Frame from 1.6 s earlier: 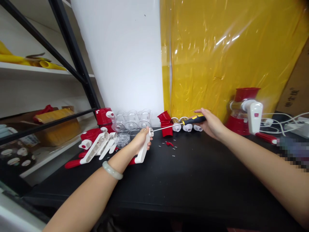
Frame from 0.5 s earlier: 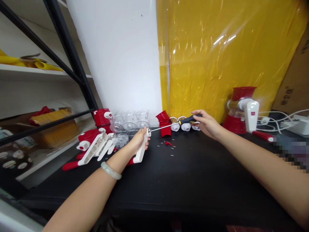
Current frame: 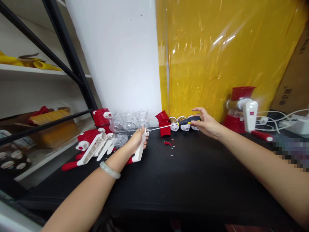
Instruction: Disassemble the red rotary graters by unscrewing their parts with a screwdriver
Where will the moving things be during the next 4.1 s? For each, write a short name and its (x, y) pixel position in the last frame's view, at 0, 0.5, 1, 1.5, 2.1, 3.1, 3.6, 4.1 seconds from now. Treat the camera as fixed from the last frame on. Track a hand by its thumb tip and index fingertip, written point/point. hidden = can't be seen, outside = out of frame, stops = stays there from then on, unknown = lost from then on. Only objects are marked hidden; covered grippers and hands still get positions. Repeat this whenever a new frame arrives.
right hand: (190, 121)/(193, 112) (189, 118)/(193, 115) (192, 115)/(195, 118) (194, 115)/(196, 118) (197, 115)/(200, 112) (197, 112)/(197, 115) (196, 111)/(196, 116) (195, 112)/(196, 117)

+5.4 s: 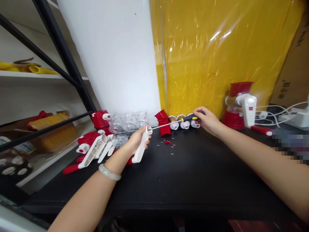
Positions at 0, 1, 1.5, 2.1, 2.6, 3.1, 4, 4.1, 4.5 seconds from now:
black and yellow screwdriver: (186, 119) (188, 118) (189, 118) (190, 117) (198, 120) (206, 124) hidden hidden hidden
white crank arm with red grip: (141, 146) (143, 146) (143, 146) (143, 147) (142, 143) (148, 132) (157, 142) (158, 143) (161, 143)
right hand: (193, 113)/(196, 114) (193, 111)/(197, 113) (194, 110)/(198, 113) (196, 108)/(199, 112) (204, 114)/(204, 116) unknown

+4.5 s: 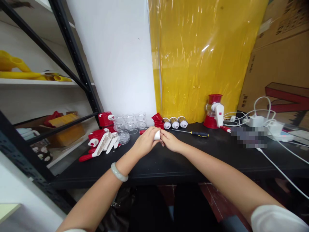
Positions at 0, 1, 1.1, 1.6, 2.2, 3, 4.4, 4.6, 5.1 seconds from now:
white crank arm with red grip: (157, 135) (158, 141) (158, 141) (157, 140) (159, 138) (140, 130) (110, 135) (112, 135) (150, 138)
white crank cover strip: hidden hidden hidden hidden hidden (177, 133) (119, 141) (119, 141) (117, 140)
left hand: (160, 140)/(161, 130) (158, 147)/(165, 138) (158, 147)/(165, 138) (159, 145)/(162, 133) (157, 143)/(163, 131) (138, 128)/(133, 122) (117, 126)/(114, 120) (119, 125)/(117, 118) (160, 119)/(164, 129)
right hand: (157, 134)/(160, 138) (161, 146)/(160, 146) (161, 145)/(160, 147) (160, 138)/(161, 143) (162, 135)/(165, 141) (178, 132)/(182, 136) (116, 131)/(114, 134) (121, 127)/(121, 129) (157, 133)/(156, 132)

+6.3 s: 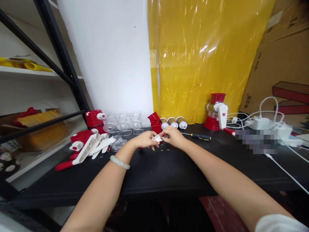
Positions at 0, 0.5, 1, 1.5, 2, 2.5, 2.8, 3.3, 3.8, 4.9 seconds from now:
white crank arm with red grip: (157, 138) (157, 136) (158, 135) (158, 135) (158, 136) (158, 135) (157, 133) (160, 132) (161, 135) (161, 137)
left hand: (159, 145)/(159, 142) (159, 144)/(158, 141) (158, 143)/(158, 140) (159, 144)/(159, 140) (160, 145)/(159, 141) (157, 145)/(159, 141) (155, 142)/(156, 138) (154, 141)/(157, 135) (157, 144)/(160, 133) (158, 145)/(164, 134)
right hand: (162, 138)/(161, 138) (162, 137)/(161, 138) (160, 138)/(160, 136) (161, 136)/(161, 136) (162, 136)/(163, 138) (161, 137)/(162, 138) (164, 137)/(164, 139) (165, 134)/(164, 126) (164, 136)/(163, 133) (162, 139)/(165, 136)

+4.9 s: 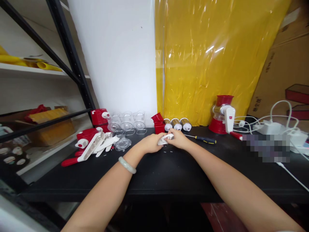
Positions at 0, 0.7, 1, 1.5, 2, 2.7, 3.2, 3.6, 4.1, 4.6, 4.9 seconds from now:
white crank arm with red grip: (165, 139) (119, 130) (108, 137) (103, 139) (97, 139) (91, 142) (87, 143) (93, 146) stops
small red locking clip: hidden (166, 130) (163, 139) (162, 141) (161, 144) (160, 144) (160, 143) (160, 143) (163, 143) stops
red rotary grater: (222, 117) (222, 117) (222, 117) (222, 117) (222, 117) (222, 117) (222, 117) (222, 117) (222, 117) (223, 117) (227, 109)
red food pusher: (224, 100) (224, 100) (224, 100) (224, 100) (224, 100) (224, 100) (224, 100) (224, 100) (224, 100) (224, 100) (233, 89)
left hand: (162, 147)/(168, 136) (118, 139)/(114, 134) (107, 144)/(104, 139) (106, 142)/(105, 141) (99, 144)/(103, 143) (101, 151)/(98, 142) (98, 151)/(91, 141) (96, 150)/(86, 142) (103, 152)/(97, 144) (103, 155)/(98, 148) (109, 150)/(107, 142)
right hand: (166, 140)/(168, 137) (165, 135)/(165, 130) (163, 140)/(162, 138) (162, 141)/(162, 141) (162, 142)/(162, 144) (161, 143)/(162, 145) (161, 144)/(162, 146) (161, 143)/(162, 145) (201, 100)/(212, 92) (216, 110)/(228, 106) (222, 105)/(239, 99)

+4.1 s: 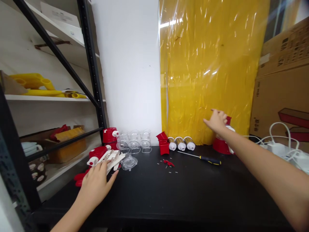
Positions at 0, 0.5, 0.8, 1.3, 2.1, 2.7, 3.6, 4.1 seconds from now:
red rotary grater: (223, 140) (225, 137) (227, 130) (200, 166) (173, 191) (175, 178) (156, 169) (155, 164)
red food pusher: (227, 121) (227, 121) (229, 113) (199, 136) (171, 151) (179, 124) (170, 133) (165, 137)
left hand: (115, 169)/(109, 161) (114, 172)/(110, 165) (122, 168)/(119, 159) (197, 154)/(187, 134) (169, 164)/(172, 141) (170, 163)/(166, 147) (148, 157)/(147, 143) (146, 158)/(145, 143)
right hand: (202, 120)/(211, 113) (218, 129)/(229, 126) (222, 125)/(237, 120) (194, 148)/(206, 135) (169, 182)/(178, 142) (174, 119)/(170, 109) (166, 129)/(166, 126) (162, 133)/(163, 135)

